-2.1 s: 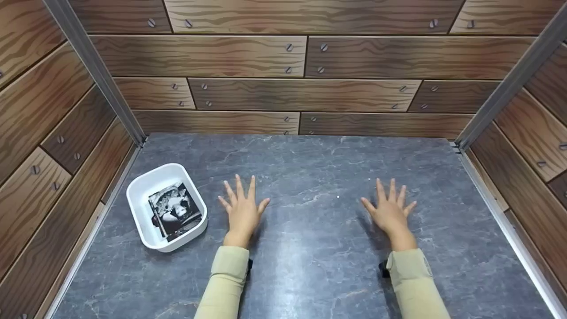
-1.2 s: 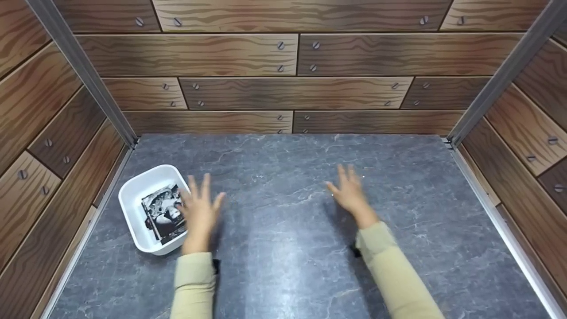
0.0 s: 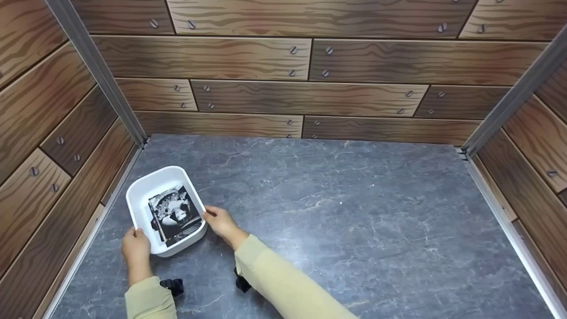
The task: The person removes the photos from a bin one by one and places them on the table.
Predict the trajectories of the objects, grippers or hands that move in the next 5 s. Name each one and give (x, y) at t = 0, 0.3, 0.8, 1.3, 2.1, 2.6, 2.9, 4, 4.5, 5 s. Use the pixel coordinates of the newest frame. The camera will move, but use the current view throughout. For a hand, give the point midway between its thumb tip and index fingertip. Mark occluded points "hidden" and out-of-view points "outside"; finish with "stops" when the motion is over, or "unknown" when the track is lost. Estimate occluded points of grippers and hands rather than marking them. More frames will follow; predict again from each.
white plastic bin: (167, 211) (176, 208) (217, 199) (267, 200) (280, 206) stops
black-and-white portrait photo with patterned clothing: (175, 213) (183, 210) (221, 201) (270, 199) (281, 206) (281, 206) (280, 205) (272, 204) (271, 202) (307, 163)
left hand: (149, 231) (158, 227) (202, 215) (250, 215) (262, 220) stops
right hand: (213, 213) (221, 212) (256, 206) (305, 214) (323, 211) (297, 194) (296, 198) (294, 199) (291, 196) (327, 168)

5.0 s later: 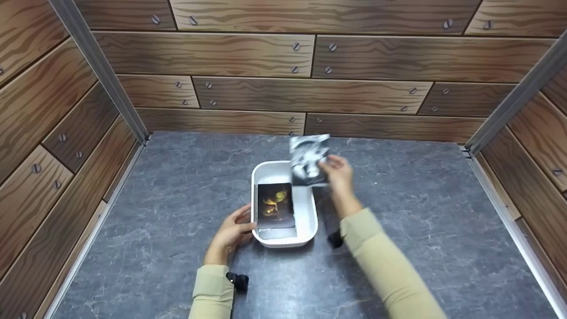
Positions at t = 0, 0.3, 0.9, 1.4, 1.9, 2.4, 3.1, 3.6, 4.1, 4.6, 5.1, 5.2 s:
black-and-white portrait photo with patterned clothing: (309, 160) (334, 157) (333, 175) (336, 176) stops
dark photo with golden figures: (276, 206) (276, 206) (276, 206) (276, 206) (276, 206) (276, 206) (273, 205) (273, 203) (273, 201) (276, 190) (331, 161) (345, 163)
right hand: (330, 166) (354, 162) (353, 180) (363, 174) (347, 161) (298, 187) (291, 196) (292, 196) (292, 194) (298, 183) (350, 162) (364, 164)

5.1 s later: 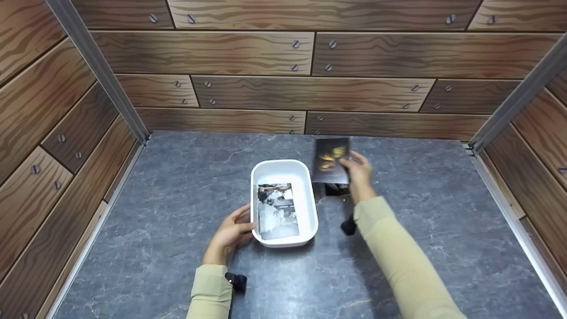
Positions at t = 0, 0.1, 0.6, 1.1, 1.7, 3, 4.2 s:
dark photo with golden figures: (331, 160) (346, 163) (384, 180) (376, 180) stops
right hand: (351, 161) (365, 163) (401, 179) (397, 182) (400, 169) (294, 203) (294, 207)

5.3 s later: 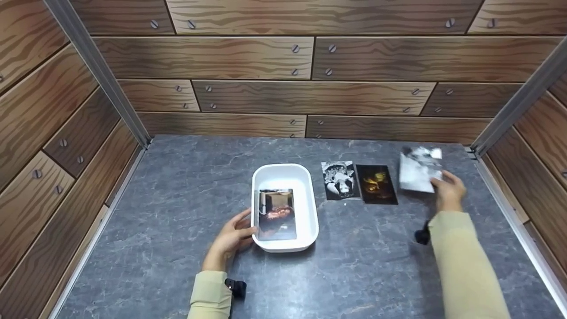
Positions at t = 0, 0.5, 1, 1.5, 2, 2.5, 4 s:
black-and-white photo of a busy scene: (420, 169) (416, 187) (411, 187) stops
right hand: (437, 181) (437, 196) (436, 194) (418, 163) (333, 175) (291, 210) (297, 211)

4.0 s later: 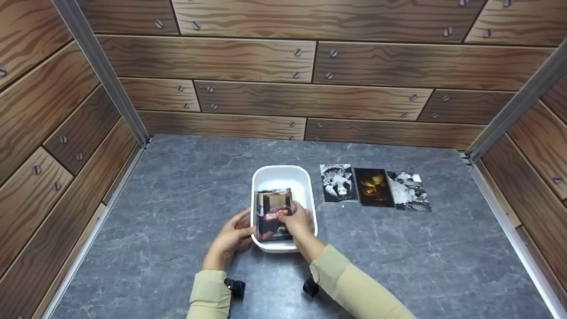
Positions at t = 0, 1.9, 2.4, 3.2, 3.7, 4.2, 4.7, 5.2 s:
color photo in red and brown tones: (274, 215) (453, 191) (461, 216) stops
right hand: (295, 212) (469, 198) (475, 219) (445, 174) (337, 177) (297, 204) (295, 210) (295, 206)

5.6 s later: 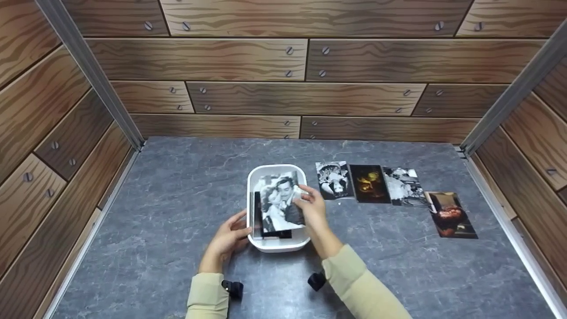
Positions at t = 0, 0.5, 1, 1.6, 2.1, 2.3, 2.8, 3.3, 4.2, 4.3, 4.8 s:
black-and-white photo of a couple: (282, 202) (334, 211) (341, 233) (338, 234) stops
color photo of a man in a suit: hidden (273, 215) (273, 215) (273, 215) (273, 215) (273, 215) (273, 215) (271, 215) (270, 214) (274, 213) (274, 202)
right hand: (305, 198) (354, 208) (363, 230) (361, 230) (357, 203) (336, 193) (295, 204) (290, 209) (290, 207) (292, 207) (298, 200)

